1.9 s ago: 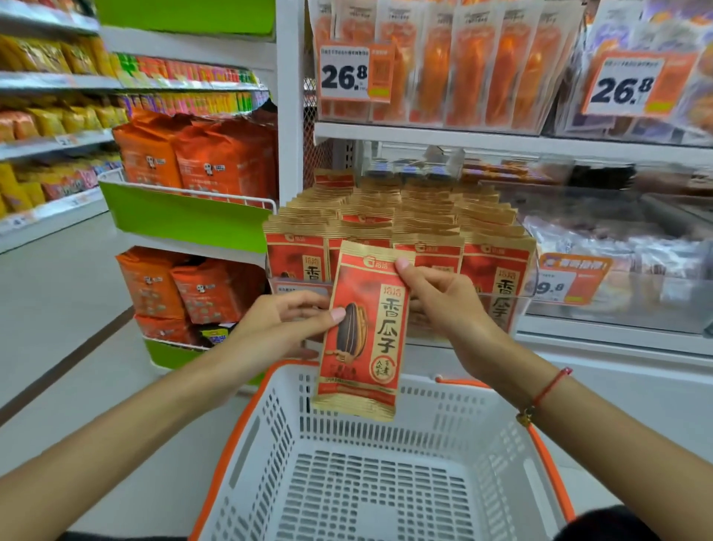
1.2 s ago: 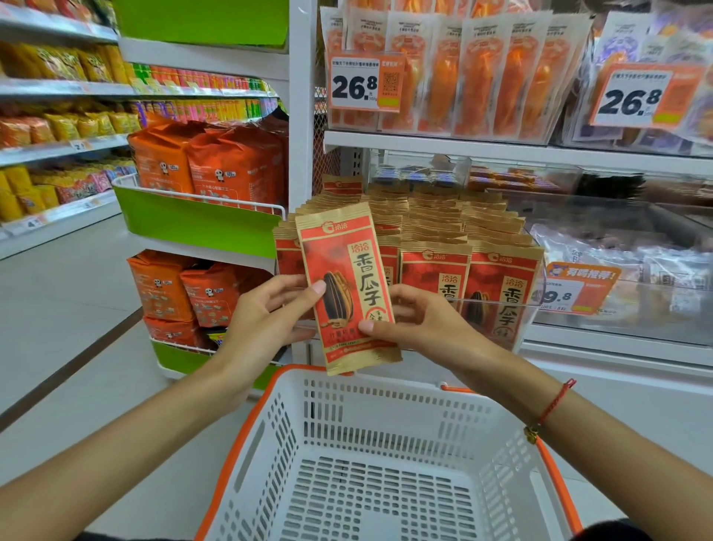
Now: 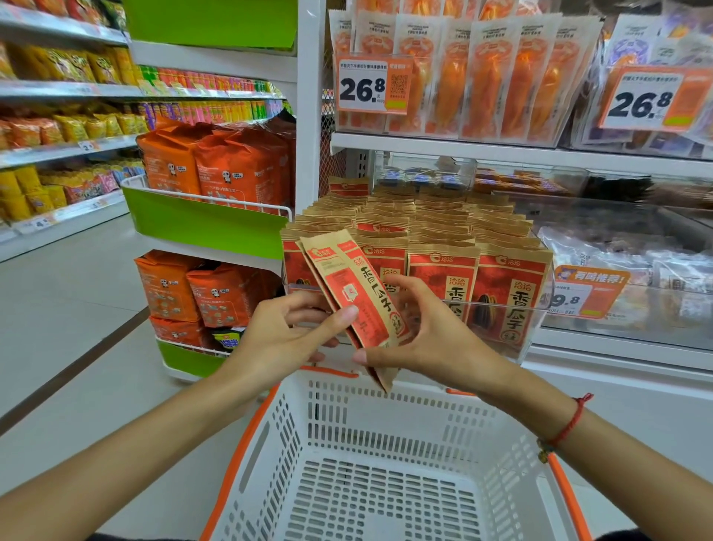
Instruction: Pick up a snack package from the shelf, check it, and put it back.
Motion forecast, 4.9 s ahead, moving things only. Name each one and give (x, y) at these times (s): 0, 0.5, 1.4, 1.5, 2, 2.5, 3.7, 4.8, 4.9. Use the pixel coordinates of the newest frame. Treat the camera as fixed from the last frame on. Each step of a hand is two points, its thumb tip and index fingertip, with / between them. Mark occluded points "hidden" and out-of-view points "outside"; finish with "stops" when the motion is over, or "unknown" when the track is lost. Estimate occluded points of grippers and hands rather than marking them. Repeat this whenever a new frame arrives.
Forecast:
red and tan sunflower seed packet: (356, 301) (369, 312) (381, 328) (382, 326) (348, 283) (356, 287) (374, 189) (381, 199) (384, 209)
left hand: (354, 311)/(348, 303) (343, 310)/(340, 305) (357, 327)/(357, 308) (357, 322)/(357, 303) (325, 283)/(319, 267) (353, 309)/(342, 302) (346, 200)/(357, 188) (370, 202)/(358, 199) (369, 200)/(362, 200)
right hand: (352, 358)/(379, 273) (364, 322)/(395, 272) (402, 280)/(412, 275) (402, 277)/(412, 274) (384, 307)/(384, 273) (346, 350)/(384, 264) (400, 183)/(373, 212) (391, 172)/(390, 157) (393, 181)/(392, 174)

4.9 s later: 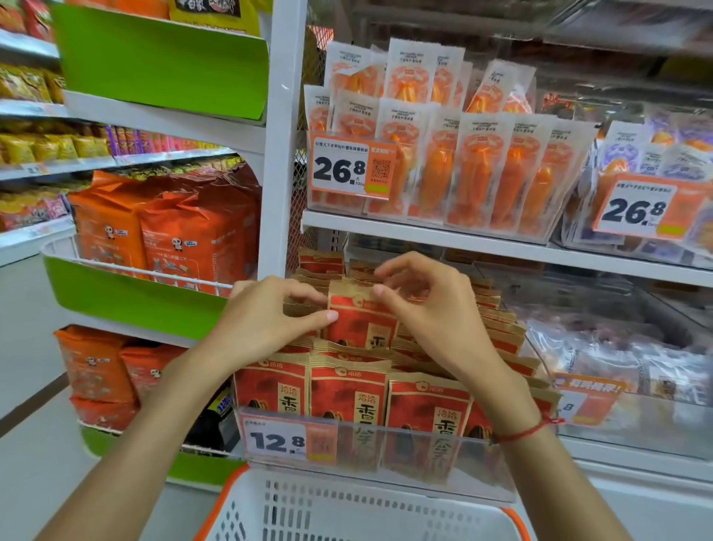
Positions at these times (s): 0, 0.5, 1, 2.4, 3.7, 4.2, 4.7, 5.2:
red and tan sunflower seed packet: (362, 321) (359, 339) hidden hidden hidden hidden hidden hidden
red and tan sunflower seed packet: hidden hidden hidden (366, 272) (347, 516) (356, 477) (336, 423) (330, 407)
left hand: (345, 314)/(336, 305) (355, 312)/(352, 322) (322, 301)/(333, 290) (344, 281)/(333, 257) (318, 497)/(317, 448) (325, 464)/(318, 428) (299, 421)/(291, 386) (288, 415)/(268, 399)
right hand: (374, 286)/(372, 278) (364, 327)/(369, 326) (364, 325)/(377, 324) (379, 310)/(383, 290) (362, 435)/(356, 427) (366, 434)/(356, 426) (374, 471)/(350, 419) (355, 459)/(344, 397)

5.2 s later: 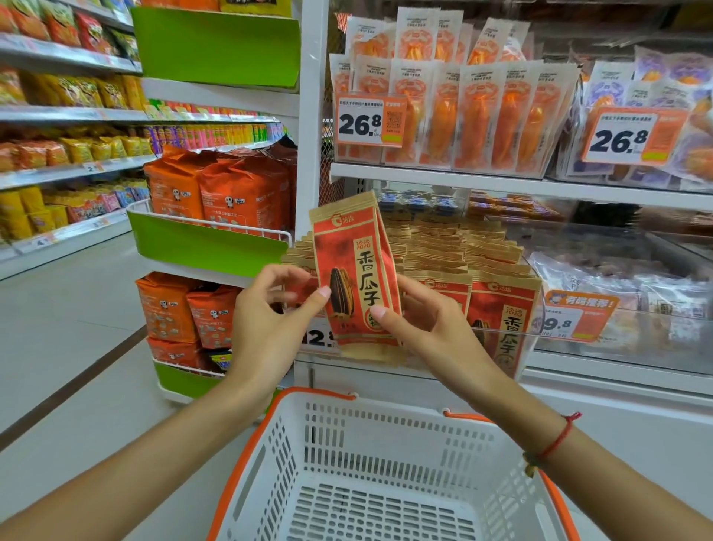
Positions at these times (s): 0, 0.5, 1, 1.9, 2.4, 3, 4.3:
red and tan sunflower seed packet: (356, 277) (337, 291) (369, 340) (367, 302) (350, 289) (380, 277) (443, 153)
left hand: (327, 284)/(313, 273) (347, 288)/(350, 277) (361, 315)/(368, 297) (343, 301)/(346, 291) (332, 297)/(335, 288) (320, 260)/(346, 265) (367, 244)/(368, 232)
right hand: (375, 306)/(366, 269) (353, 342)/(345, 286) (376, 315)/(384, 287) (391, 305)/(392, 276) (390, 316)/(386, 268) (378, 324)/(379, 278) (446, 156)/(450, 153)

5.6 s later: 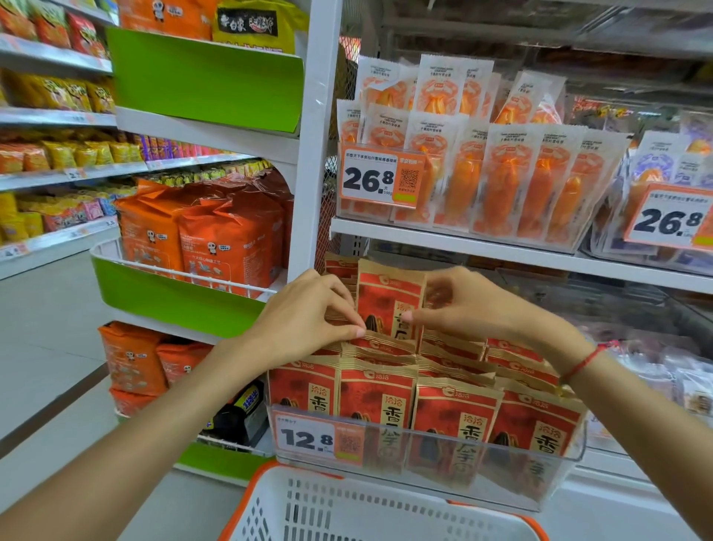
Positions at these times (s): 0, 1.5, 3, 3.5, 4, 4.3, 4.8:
red and tan sunflower seed packet: hidden hidden (386, 311) (390, 298) (411, 254) (402, 345) (389, 494)
left hand: (373, 330)/(371, 327) (379, 314)/(374, 311) (371, 299)/(366, 268) (372, 278)/(366, 263) (386, 261)/(386, 241) (391, 356)/(392, 330) (375, 492)/(381, 466)
right hand: (394, 314)/(392, 307) (406, 298)/(412, 299) (390, 292)/(398, 295) (401, 296)/(401, 294) (431, 255)/(429, 227) (418, 342)/(427, 298) (403, 434)/(422, 437)

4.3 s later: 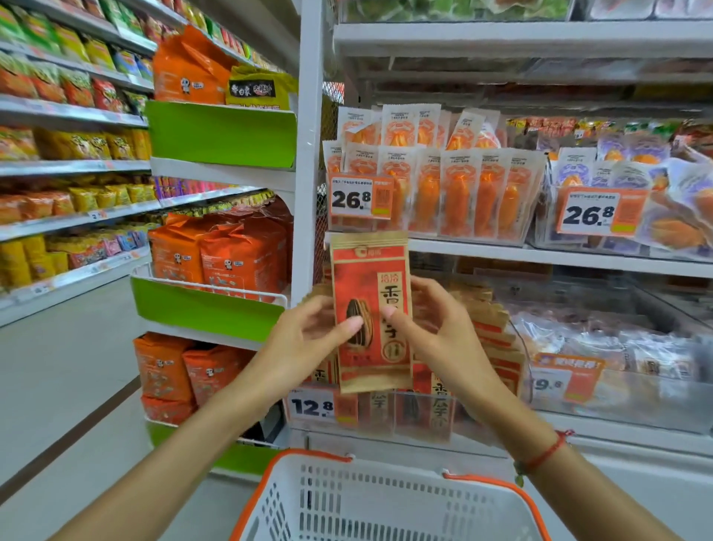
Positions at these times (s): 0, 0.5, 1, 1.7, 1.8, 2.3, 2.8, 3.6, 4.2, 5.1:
red and tan sunflower seed packet: (372, 311) (374, 431) (371, 442) (356, 384) (345, 375) (340, 376) (367, 399) (356, 404) (373, 430) (381, 415)
left hand: (363, 317)/(364, 301) (362, 428)/(367, 411) (353, 430)/(355, 417) (335, 383)/(339, 368) (324, 376)/(329, 364) (321, 377)/(324, 364) (345, 394)/(350, 381) (365, 408)/(356, 376) (358, 407)/(377, 393) (355, 404)/(364, 380)
right hand: (383, 308)/(391, 279) (382, 384)/(398, 389) (386, 385)/(400, 402) (376, 397)/(394, 379) (373, 412)/(385, 384) (378, 420)/(378, 388) (379, 398)/(369, 390) (336, 445)/(352, 372) (383, 384)/(391, 370) (395, 380)/(392, 378)

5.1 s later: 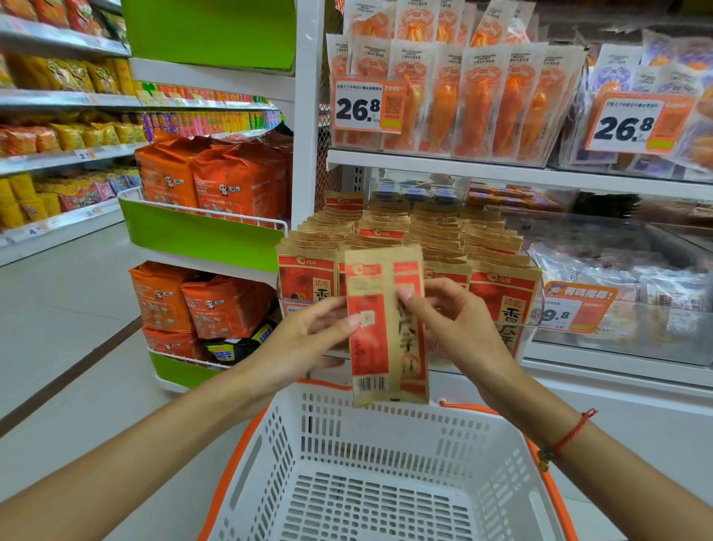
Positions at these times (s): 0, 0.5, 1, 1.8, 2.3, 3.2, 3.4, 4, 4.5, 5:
red and tan sunflower seed packet: (387, 326) (357, 293) (364, 291) (356, 300) (470, 168) (397, 191) (377, 218) (381, 239) hidden hidden
left hand: (360, 314)/(369, 293) (332, 292)/(340, 274) (363, 303)/(358, 286) (340, 288)/(340, 269) (339, 203)/(352, 201) (356, 228)/(363, 232) (355, 227)/(364, 232) (356, 211)/(371, 217) (360, 214)/(378, 217) (360, 216)/(376, 217)
right hand: (403, 290)/(399, 290) (386, 320)/(394, 293) (357, 339)/(389, 287) (391, 294)/(361, 296) (479, 180)/(476, 180) (398, 210)/(399, 192) (383, 236)/(390, 220) (383, 238)/(391, 239) (388, 223)/(399, 222) (389, 229)/(400, 229)

